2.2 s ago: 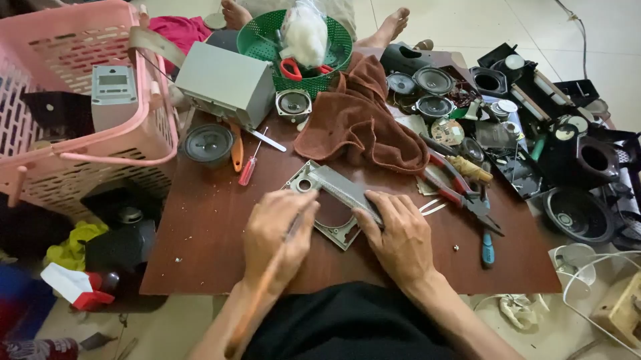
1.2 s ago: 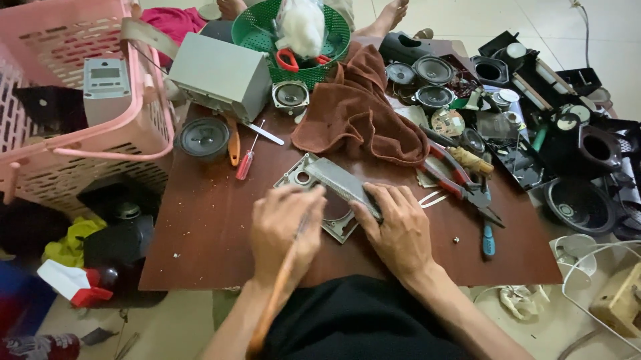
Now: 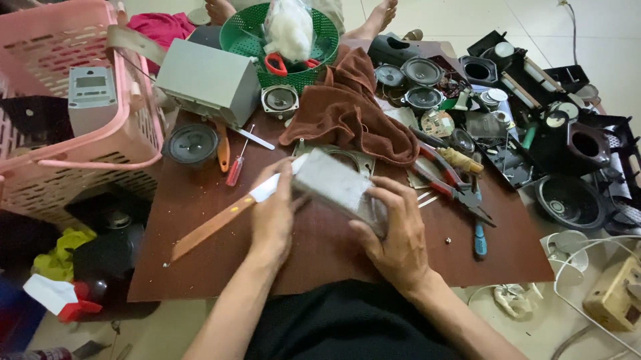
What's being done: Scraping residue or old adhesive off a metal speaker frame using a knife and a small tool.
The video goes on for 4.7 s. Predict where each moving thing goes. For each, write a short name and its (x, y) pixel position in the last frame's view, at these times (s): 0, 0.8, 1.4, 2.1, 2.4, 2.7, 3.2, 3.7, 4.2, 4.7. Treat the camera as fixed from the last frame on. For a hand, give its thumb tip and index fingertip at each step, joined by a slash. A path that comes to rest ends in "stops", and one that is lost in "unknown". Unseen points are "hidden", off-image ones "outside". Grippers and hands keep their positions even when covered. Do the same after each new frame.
wooden-handled knife: (238, 208) (245, 264) (256, 261) (201, 223) (210, 240) (200, 254) (198, 261) (211, 276) (210, 251) (237, 260)
grey mesh speaker grille: (339, 188) (325, 205) (326, 206) (323, 214) (320, 215) (317, 217) (318, 217) (318, 216) (325, 212) (328, 214)
left hand: (287, 166)/(293, 160) (289, 203)/(293, 193) (287, 205)/(292, 201) (277, 200)/(278, 193) (278, 214)/(284, 205) (268, 223)/(274, 214) (268, 232)/(274, 225) (274, 236)/(281, 232) (268, 215)/(274, 206) (284, 209)/(288, 198)
right hand: (349, 224)/(368, 189) (329, 235)/(341, 190) (327, 233)/(341, 191) (344, 239)/(333, 190) (307, 238)/(317, 188) (302, 244)/(313, 192) (302, 242)/(314, 191) (304, 242)/(315, 191) (327, 229)/(339, 180) (334, 235)/(367, 186)

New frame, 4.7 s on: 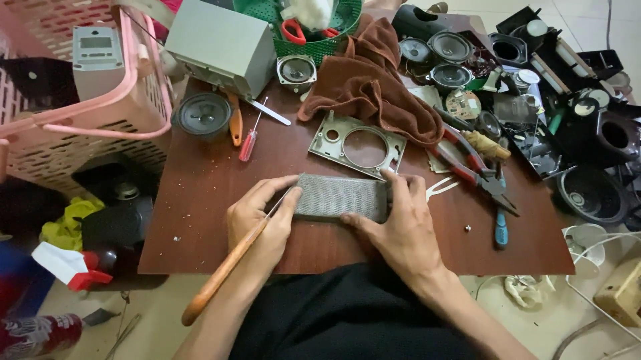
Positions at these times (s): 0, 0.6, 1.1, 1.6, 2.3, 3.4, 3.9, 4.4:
wooden-handled knife: (246, 243) (246, 236) (264, 244) (280, 250) (260, 228) (223, 194) (233, 206) (242, 221)
grey mesh speaker grille: (340, 198) (338, 189) (338, 185) (340, 183) (336, 184) (330, 181) stops
left hand: (296, 192)/(301, 180) (296, 176)/(299, 164) (306, 173)/(312, 164) (323, 179)/(330, 173) (297, 163)/(304, 157) (290, 156)/(289, 142) (286, 160)/(292, 152) (286, 161)/(288, 153)
right hand: (346, 220)/(382, 170) (351, 209)/(369, 170) (348, 205)/(352, 169) (351, 201)/(352, 168) stops

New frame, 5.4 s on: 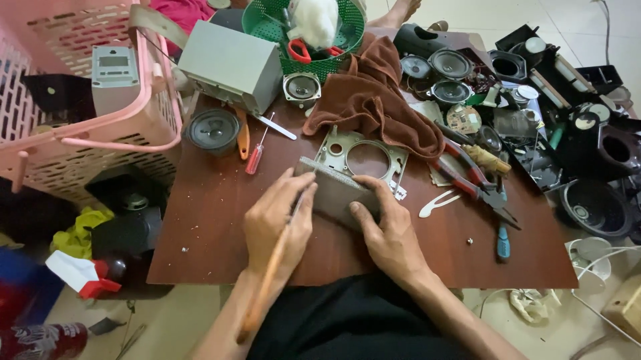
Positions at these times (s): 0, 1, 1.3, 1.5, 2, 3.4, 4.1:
wooden-handled knife: (277, 252) (295, 256) (303, 265) (291, 247) (268, 239) (268, 221) (318, 234)
grey mesh speaker grille: (338, 196) (340, 194) (337, 190) (339, 196) (302, 226) (291, 212) (266, 188)
metal speaker frame with round cutouts: (362, 161) (362, 161) (362, 161) (362, 161) (361, 161) (362, 192) (357, 195)
left hand: (313, 184)/(317, 177) (333, 193)/(335, 188) (344, 203)/(346, 196) (327, 190)/(331, 185) (290, 189)/(291, 180) (275, 178)/(276, 168) (350, 195)/(356, 187)
right hand: (355, 208)/(353, 179) (354, 207)/(353, 178) (354, 206)/(353, 177) (349, 205)/(351, 178) (360, 198)/(373, 171) (346, 220)/(383, 167) (343, 225)/(378, 174)

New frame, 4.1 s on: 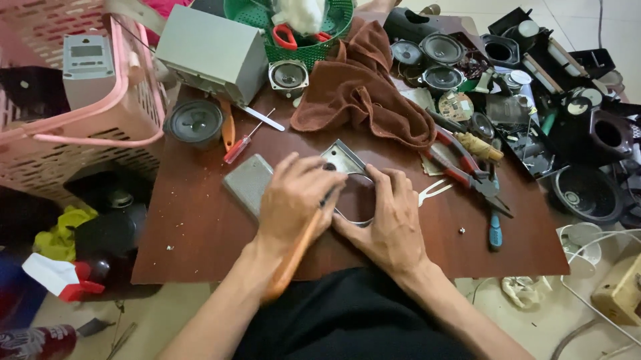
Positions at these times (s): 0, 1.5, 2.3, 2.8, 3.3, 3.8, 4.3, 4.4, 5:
wooden-handled knife: (309, 228) (319, 219) (309, 220) (319, 224) (319, 233) (254, 227) (256, 220) (246, 219) (249, 220)
grey mesh speaker grille: (253, 186) (253, 186) (253, 186) (253, 186) (253, 186) (261, 189) (269, 201) (263, 200) (262, 198)
left hand: (340, 187)/(345, 179) (338, 177)/(341, 170) (337, 174)/(339, 165) (339, 178)/(343, 170) (343, 181)/(346, 175) (290, 165)/(291, 156) (267, 176)/(266, 167) (255, 176)/(256, 167) (256, 170)/(254, 161)
right hand: (333, 218)/(368, 165) (332, 215)/(369, 163) (332, 216)/(368, 163) (331, 217)/(368, 163) (333, 218)/(367, 162) (332, 217)/(372, 157) (330, 224)/(360, 167) (331, 217)/(361, 162) (340, 204)/(361, 169)

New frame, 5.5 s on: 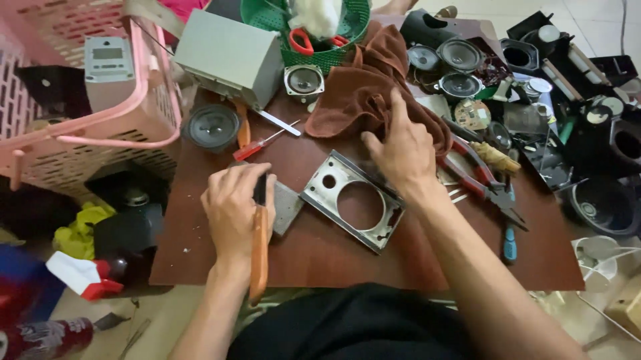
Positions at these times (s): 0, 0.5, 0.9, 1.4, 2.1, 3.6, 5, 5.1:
wooden-handled knife: (259, 222) (259, 219) (259, 218) (261, 219) (259, 223) (308, 239) (328, 210) (328, 210)
grey mesh speaker grille: (276, 205) (276, 204) (277, 203) (277, 205) (275, 209) (234, 186) stops
metal speaker frame with round cutouts: (354, 201) (354, 201) (354, 201) (354, 201) (354, 201) (376, 174) stops
brown towel: (373, 98) (458, 92) (450, 104) (452, 112) (458, 102) (462, 113) stops
left hand: (274, 177)/(272, 166) (272, 180)/(267, 167) (272, 178)/(268, 168) (273, 172)/(265, 169) (273, 183)/(267, 171) (294, 194)/(305, 184) (311, 184)/(306, 179) (311, 184)/(306, 179)
right hand: (365, 138)/(391, 92) (566, 114)/(544, 95) (488, 132)/(502, 127) (431, 120)/(442, 106) (490, 128)/(522, 112) (367, 209)/(375, 178) (344, 214)/(364, 189) (340, 218)/(364, 191)

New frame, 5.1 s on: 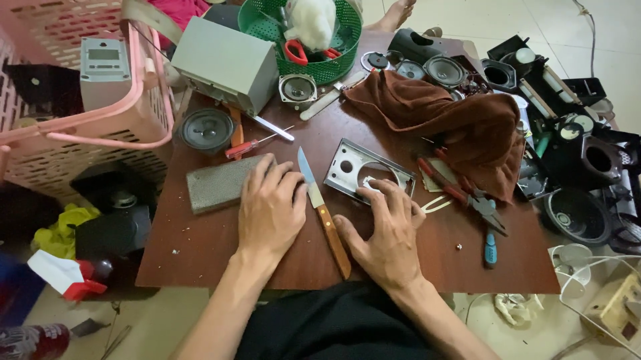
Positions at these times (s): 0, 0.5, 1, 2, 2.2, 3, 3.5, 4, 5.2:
wooden-handled knife: (322, 210) (322, 210) (322, 210) (302, 189) (303, 188) (305, 186) (294, 186) (315, 206) (315, 206)
metal speaker frame with round cutouts: (370, 177) (371, 173) (371, 172) (361, 176) (368, 170) (376, 157) (368, 159) (391, 184) (391, 184)
left hand: (306, 185)/(300, 180) (312, 185)/(309, 179) (334, 206)/(319, 186) (320, 215)/(313, 195) (320, 212)/(313, 195) (337, 220)/(332, 206) (312, 199)/(312, 199) (200, 127)/(193, 122) (199, 48)/(202, 67)
right hand: (334, 218)/(357, 192) (349, 213)/(358, 184) (339, 218)/(357, 180) (371, 208)/(354, 188) (377, 204)/(360, 188) (376, 188)/(362, 174) (368, 186)/(369, 169) (289, 156)/(319, 119) (261, 131)/(299, 63)

